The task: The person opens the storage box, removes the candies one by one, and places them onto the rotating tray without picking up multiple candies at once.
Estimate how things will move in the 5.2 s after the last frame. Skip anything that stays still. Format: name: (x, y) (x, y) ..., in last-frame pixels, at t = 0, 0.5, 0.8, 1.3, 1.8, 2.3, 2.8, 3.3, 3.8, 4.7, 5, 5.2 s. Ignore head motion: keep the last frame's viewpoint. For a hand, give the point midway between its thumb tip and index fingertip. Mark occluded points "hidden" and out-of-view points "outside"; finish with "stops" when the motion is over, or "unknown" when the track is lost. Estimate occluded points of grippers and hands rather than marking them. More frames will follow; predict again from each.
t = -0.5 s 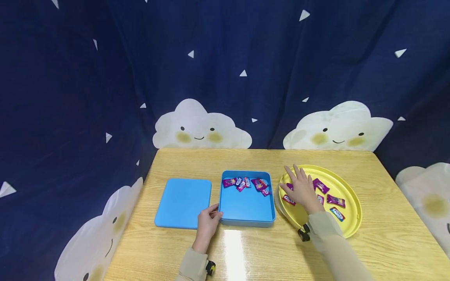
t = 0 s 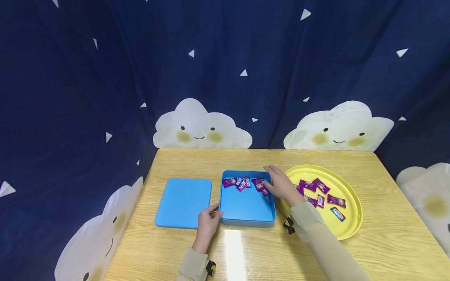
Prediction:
large purple candy: (258, 184) (258, 184) (255, 182) (253, 183) (253, 184) (252, 185) (253, 185) (251, 180) (259, 178) (317, 189) (325, 199) (323, 205)
right hand: (265, 174) (257, 183) (257, 184) (258, 184) (256, 185) (256, 185) (257, 187) (254, 181) (260, 178) (315, 189) (325, 200) (326, 207)

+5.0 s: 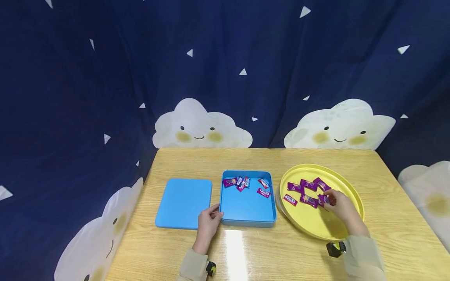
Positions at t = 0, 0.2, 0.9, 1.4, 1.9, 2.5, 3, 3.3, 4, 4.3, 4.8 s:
large purple candy: (326, 199) (325, 205) (329, 216) (329, 216) (331, 217) (334, 220) stops
right hand: (326, 200) (327, 206) (332, 216) (332, 216) (329, 204) (298, 179) (277, 175) (266, 178) (260, 186) (260, 187) (260, 189)

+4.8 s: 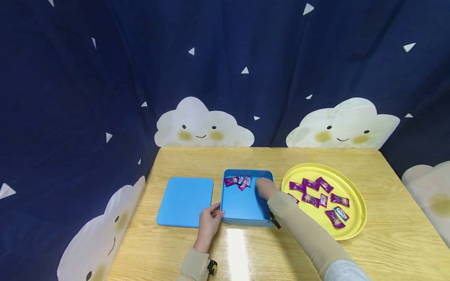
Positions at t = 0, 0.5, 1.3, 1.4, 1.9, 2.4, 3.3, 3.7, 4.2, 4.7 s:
small pink candy: hidden hidden (259, 181) (261, 180) (298, 181) (319, 202) (317, 211) (317, 211) (320, 215) (320, 215)
right hand: (261, 188) (261, 188) (259, 184) (262, 183) (296, 185) (319, 204) (321, 214) (320, 213) (316, 204) (300, 181)

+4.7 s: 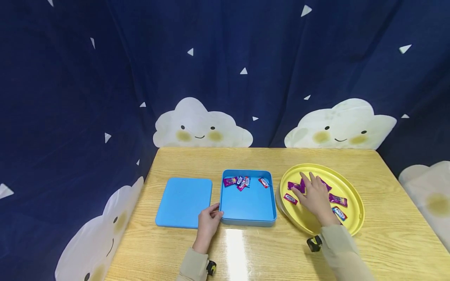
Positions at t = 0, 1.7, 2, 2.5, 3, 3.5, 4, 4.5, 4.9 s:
small red candy with a blue-white label: (264, 183) hidden hidden hidden hidden hidden (256, 177) (275, 179) (291, 188)
right hand: (298, 181) (259, 180) (260, 181) (260, 180) (259, 181) (258, 184) (258, 182) (275, 181) (291, 189)

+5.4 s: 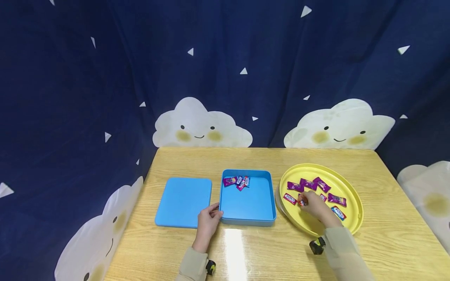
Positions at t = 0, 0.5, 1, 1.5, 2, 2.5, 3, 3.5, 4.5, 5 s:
small red candy with a blue-white label: (301, 203) (304, 208) (304, 209) stops
right hand: (302, 205) (304, 211) (305, 211) (302, 204) (289, 180) (267, 173) (252, 175) (248, 180) (249, 184) (248, 184)

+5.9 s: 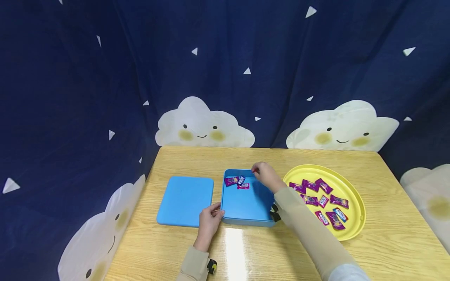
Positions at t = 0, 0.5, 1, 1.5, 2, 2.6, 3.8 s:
small blue candy with red edges: (254, 172) (281, 166) (300, 170) (299, 175) (297, 178) (297, 179) (297, 181)
right hand: (255, 172) (283, 166) (302, 170) (300, 174) (297, 181) (298, 179) (252, 170)

